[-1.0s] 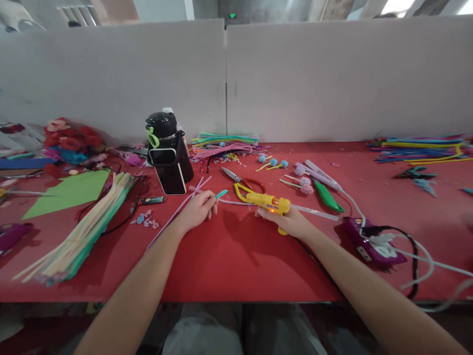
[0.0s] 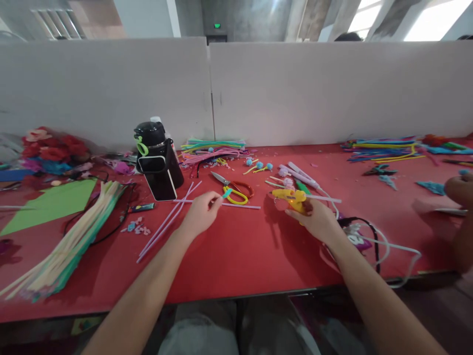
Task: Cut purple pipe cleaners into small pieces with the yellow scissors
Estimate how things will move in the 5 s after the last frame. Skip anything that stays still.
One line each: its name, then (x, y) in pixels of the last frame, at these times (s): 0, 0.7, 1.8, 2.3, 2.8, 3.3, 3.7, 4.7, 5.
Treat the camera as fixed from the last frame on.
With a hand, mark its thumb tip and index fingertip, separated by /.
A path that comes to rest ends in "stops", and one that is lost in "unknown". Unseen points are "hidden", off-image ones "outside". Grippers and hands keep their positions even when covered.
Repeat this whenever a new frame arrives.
yellow scissors: (230, 187) (230, 187) (228, 190) (229, 190) (234, 189) (241, 189) (254, 186) (260, 190) (256, 190)
small teal pipe cleaner piece: (227, 194) (253, 188) (211, 189) (206, 190) stops
single purple pipe cleaner: (224, 204) (195, 201) (224, 214) (217, 206) (193, 173) (202, 184) (214, 187) (214, 247) (216, 249)
bunch of purple pipe cleaners: (169, 221) (169, 221) (169, 221) (169, 221) (169, 221) (169, 221) (169, 221) (190, 194) (183, 209)
left hand: (221, 199)/(221, 205) (247, 198)/(250, 200) (212, 209)/(213, 211) (210, 205)/(217, 205) (195, 178)/(197, 183) (205, 184)/(209, 186) (218, 184)/(222, 195) (190, 204)/(189, 202) (189, 203)/(189, 203)
right hand: (287, 209)/(292, 206) (245, 189)/(250, 201) (236, 190)/(234, 190) (238, 202)/(240, 198) (239, 202)/(243, 199) (232, 192)/(245, 202) (241, 187)/(244, 200) (234, 198)/(244, 199) (230, 200)/(239, 204)

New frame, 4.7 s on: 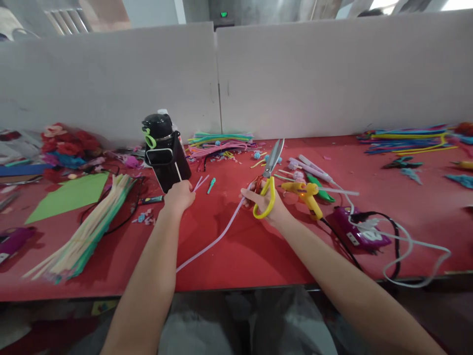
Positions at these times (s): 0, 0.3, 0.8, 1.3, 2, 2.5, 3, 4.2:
single purple pipe cleaner: (220, 237) (223, 239) (224, 243) (208, 228) hidden hidden hidden hidden
bunch of purple pipe cleaners: (197, 186) (190, 201) (190, 203) (214, 205) (225, 212) (226, 213) (227, 214) (231, 214)
left hand: (197, 196)/(195, 194) (195, 195)/(196, 195) (198, 195)/(197, 197) (228, 195)/(227, 194) (238, 203)/(238, 206) (238, 207)/(237, 212) (241, 200)/(237, 206) (244, 198)/(243, 206)

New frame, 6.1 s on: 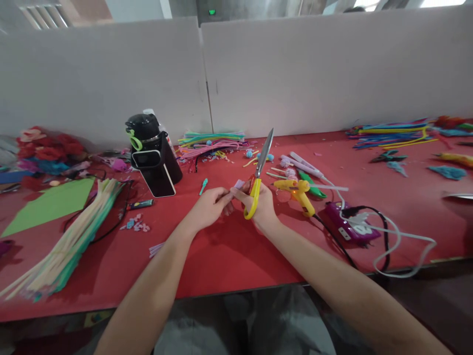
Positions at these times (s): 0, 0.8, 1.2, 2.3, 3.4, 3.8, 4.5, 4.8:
left hand: (237, 194)/(234, 205) (232, 196)/(228, 207) (231, 197)/(226, 209) (232, 193)/(228, 204) (227, 195)/(220, 205) (227, 195)/(221, 207) (225, 192)/(221, 203) (228, 193)/(220, 205)

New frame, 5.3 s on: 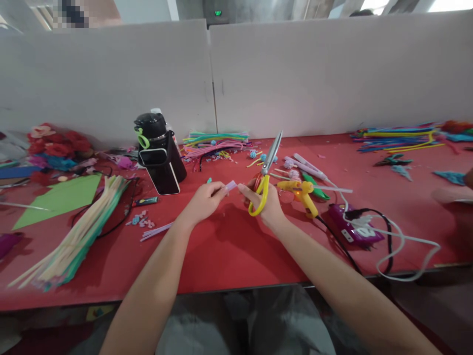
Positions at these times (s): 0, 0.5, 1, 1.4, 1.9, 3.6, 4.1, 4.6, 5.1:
yellow scissors: (265, 176) (236, 200) (234, 201) (234, 202) (242, 214) (247, 218) (255, 205) (242, 184) (248, 183)
bunch of purple pipe cleaners: (225, 190) (191, 169) (204, 177) (204, 178) (211, 186) (198, 217) (190, 218) (201, 221) (201, 220)
left hand: (229, 189)/(225, 199) (195, 168)/(198, 177) (208, 174)/(204, 187) (207, 177)/(204, 188) (218, 185)/(212, 195) (227, 203)/(219, 204) (222, 195)/(214, 204) (232, 201)/(228, 207) (231, 198)/(227, 205)
right hand: (237, 183)/(249, 189) (227, 208)/(247, 211) (225, 209)/(249, 211) (225, 211)/(249, 213) (234, 218)/(254, 232) (233, 226)/(251, 241) (245, 205)/(259, 229) (219, 191)/(236, 194) (226, 195)/(239, 193)

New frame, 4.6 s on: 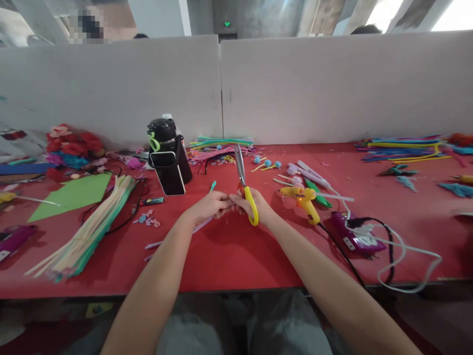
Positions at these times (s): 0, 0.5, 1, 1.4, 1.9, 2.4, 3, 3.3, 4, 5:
yellow scissors: (246, 187) (252, 187) (250, 189) (243, 192) (259, 182) (263, 181) (262, 181) (265, 180) (259, 182) (255, 186)
bunch of purple pipe cleaners: (205, 222) (206, 221) (207, 216) (207, 214) (204, 214) (207, 218) (206, 218) (203, 186) (205, 187) (208, 207)
left hand: (236, 204)/(232, 209) (236, 201)/(231, 207) (235, 194)/(227, 200) (231, 187)/(228, 195) (232, 190)/(221, 194) (244, 200)/(238, 204) (240, 193)/(234, 199) (217, 190)/(213, 194) (220, 193)/(214, 181) (217, 176)/(231, 179)
right hand: (224, 194)/(240, 198) (231, 197)/(243, 197) (227, 208)/(242, 200) (222, 211)/(238, 201) (235, 192)/(249, 191) (238, 191)/(252, 190) (238, 192)/(251, 190) (240, 188)/(253, 189) (237, 190)/(250, 192) (226, 202)/(241, 197)

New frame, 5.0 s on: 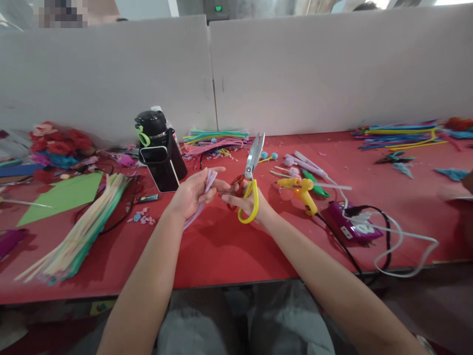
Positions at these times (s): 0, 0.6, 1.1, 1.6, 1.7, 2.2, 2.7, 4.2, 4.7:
yellow scissors: (251, 179) (254, 179) (270, 171) (271, 169) (271, 169) (269, 170) (257, 174) (252, 176) (247, 180)
bunch of purple pipe cleaners: (202, 203) (203, 207) (197, 186) (196, 184) (196, 184) (198, 183) (201, 207) (206, 212) (205, 218)
left hand: (211, 170)/(225, 173) (216, 173)/(232, 178) (208, 174)/(206, 183) (206, 177)/(205, 186) (209, 177)/(208, 186) (212, 179)/(209, 189) (215, 196)/(227, 181) (224, 199)/(233, 185) (229, 200)/(236, 196)
right hand: (221, 197)/(237, 191) (225, 195)/(240, 188) (240, 176)/(253, 179) (242, 177)/(255, 179) (239, 179)/(255, 179) (242, 179)/(256, 177) (230, 185)/(247, 185) (229, 184)/(246, 187) (225, 191)/(238, 192)

